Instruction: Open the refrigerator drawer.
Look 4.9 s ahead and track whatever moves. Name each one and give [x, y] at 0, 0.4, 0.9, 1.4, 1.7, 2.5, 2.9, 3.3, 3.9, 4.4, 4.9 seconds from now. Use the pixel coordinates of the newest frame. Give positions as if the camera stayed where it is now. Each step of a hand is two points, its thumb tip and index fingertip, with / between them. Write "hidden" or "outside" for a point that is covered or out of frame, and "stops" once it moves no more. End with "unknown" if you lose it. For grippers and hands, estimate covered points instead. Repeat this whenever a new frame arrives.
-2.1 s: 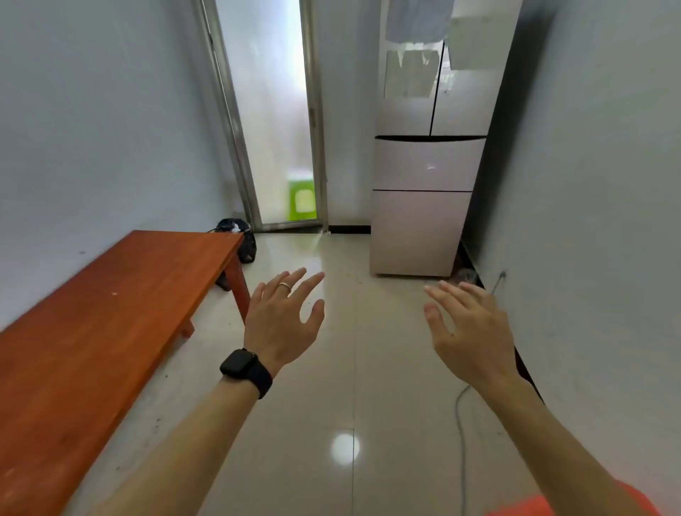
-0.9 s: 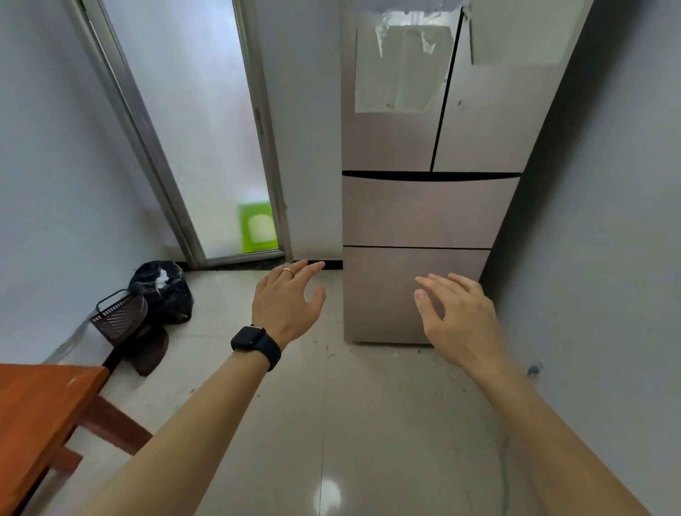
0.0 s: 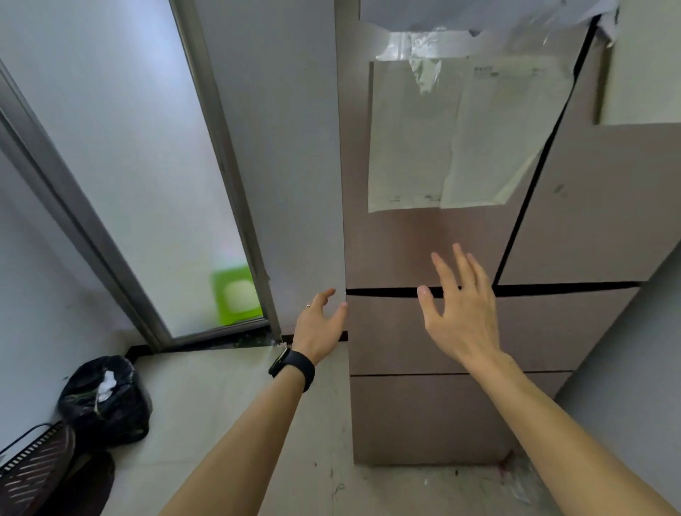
refrigerator compartment door: [484, 332] [484, 332] [483, 334] [491, 339] [499, 342] [566, 453] [655, 473] outside outside [663, 349] [663, 349]
left hand: [345, 302]/[334, 288] [354, 285]/[345, 285] [351, 287]/[350, 295] [357, 301]/[351, 317] [375, 283]/[378, 257] [521, 301]/[547, 265] [548, 299]/[572, 256] [531, 298]/[563, 255] [534, 296]/[563, 252] [501, 288]/[530, 251] [451, 276]/[468, 250]
right hand: [425, 288]/[438, 254] [412, 244]/[434, 207] [408, 242]/[431, 207] [413, 253]/[431, 217] [406, 311]/[409, 307] [576, 358]/[621, 348] [669, 370]/outside outside outside [654, 365]/[640, 342] [477, 331]/[473, 326]

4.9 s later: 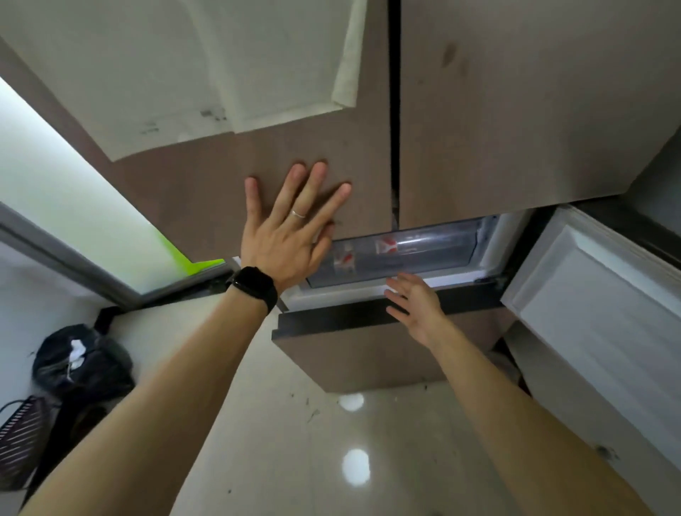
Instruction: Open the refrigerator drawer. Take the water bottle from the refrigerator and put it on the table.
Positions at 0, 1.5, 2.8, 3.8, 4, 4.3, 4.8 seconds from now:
clear plastic refrigerator drawer: [392, 255] [398, 282] [406, 332] [394, 324] stops
water bottle with red label: hidden hidden [365, 334] [363, 317] [360, 308] [345, 295] [348, 301]
water bottle with red label: hidden [428, 248] [428, 248] [426, 297] [436, 293] [445, 276] [402, 301]
left hand: [331, 225]/[341, 185] [334, 224]/[344, 185] [345, 282]/[348, 226] [352, 302]/[336, 315] [357, 289]/[325, 287] [365, 280]/[332, 264] [374, 316]/[354, 273]
right hand: [394, 282]/[393, 275] [384, 285]/[382, 288] [399, 378]/[409, 396] [398, 296]/[400, 283] [412, 295]/[415, 286] [460, 245]/[473, 233] [396, 283]/[407, 268]

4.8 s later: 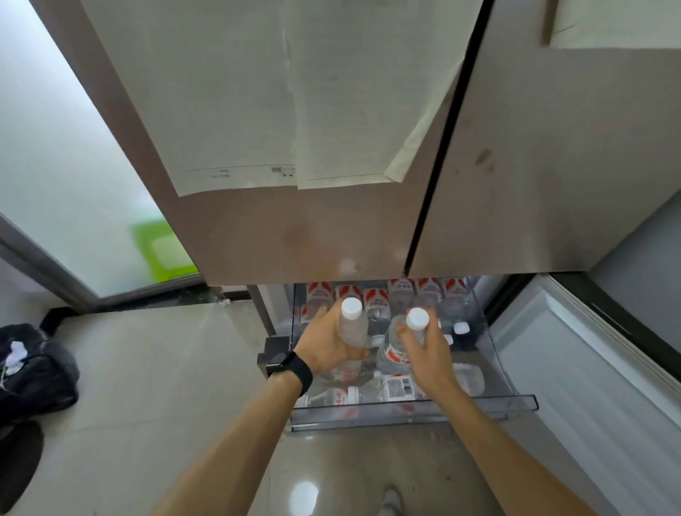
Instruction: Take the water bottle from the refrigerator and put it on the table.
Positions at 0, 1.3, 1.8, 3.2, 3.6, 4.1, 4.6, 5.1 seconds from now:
water bottle with red label: [350, 336] outside hidden hidden hidden hidden hidden hidden
water bottle with red label: [402, 343] outside hidden hidden hidden hidden hidden hidden
left hand: [374, 353]/[357, 311] outside unknown
right hand: [398, 325]/[408, 312] outside unknown

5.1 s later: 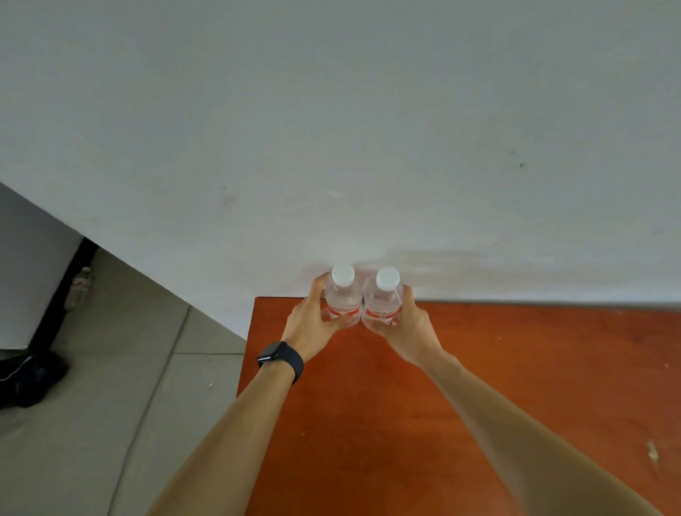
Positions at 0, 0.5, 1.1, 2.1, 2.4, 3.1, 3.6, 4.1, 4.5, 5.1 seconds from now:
left hand: [359, 315]/[333, 274] [366, 381]/[357, 357] outside unknown
right hand: [367, 321]/[389, 287] [436, 400]/[436, 372] outside unknown

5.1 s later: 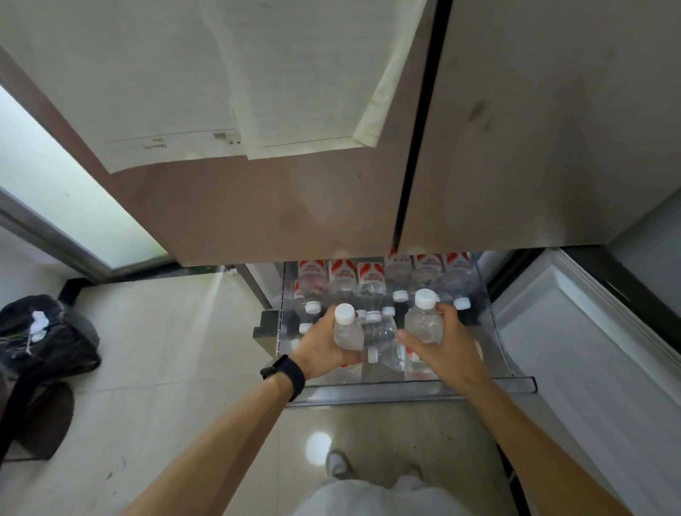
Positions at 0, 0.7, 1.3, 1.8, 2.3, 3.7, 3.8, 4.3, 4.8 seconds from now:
water bottle with red label: [348, 338] [352, 334] [347, 335] [284, 493] outside hidden hidden hidden hidden
water bottle with red label: [424, 332] [438, 340] [447, 338] [417, 470] outside hidden hidden hidden hidden
left hand: [366, 358]/[354, 317] [361, 355]/[359, 315] [370, 351]/[354, 309] [338, 497]/[288, 429] outside unknown
right hand: [400, 334]/[429, 307] [430, 342]/[439, 316] [421, 340]/[454, 318] [370, 497]/[418, 424] outside unknown

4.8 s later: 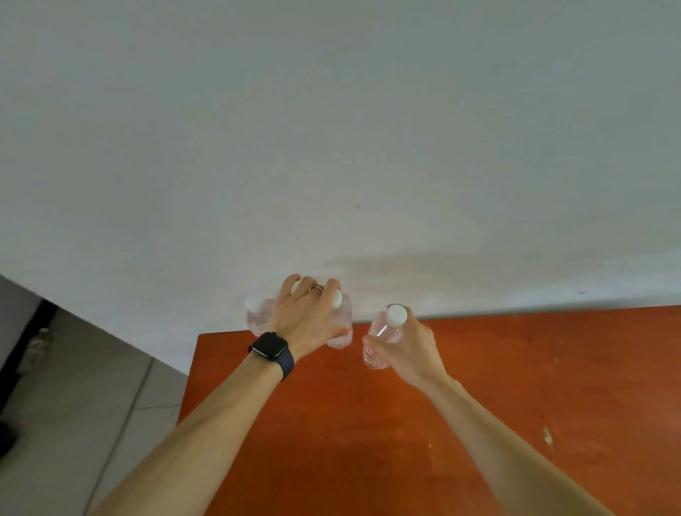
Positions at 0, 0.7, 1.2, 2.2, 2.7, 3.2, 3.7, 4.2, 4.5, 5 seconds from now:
water bottle with red label: [339, 320] [330, 321] [330, 318] [334, 321] [345, 353] hidden hidden hidden hidden hidden
water bottle with red label: [383, 336] [363, 321] [362, 317] [366, 321] [366, 321] hidden hidden hidden hidden hidden
left hand: [348, 320]/[333, 292] [331, 319]/[324, 287] [336, 315]/[323, 282] [322, 314]/[328, 274] [455, 417]/[463, 371] unknown
right hand: [367, 338]/[381, 324] [357, 332]/[362, 297] [354, 329]/[360, 294] [370, 332]/[384, 297] [581, 489]/[573, 475] unknown

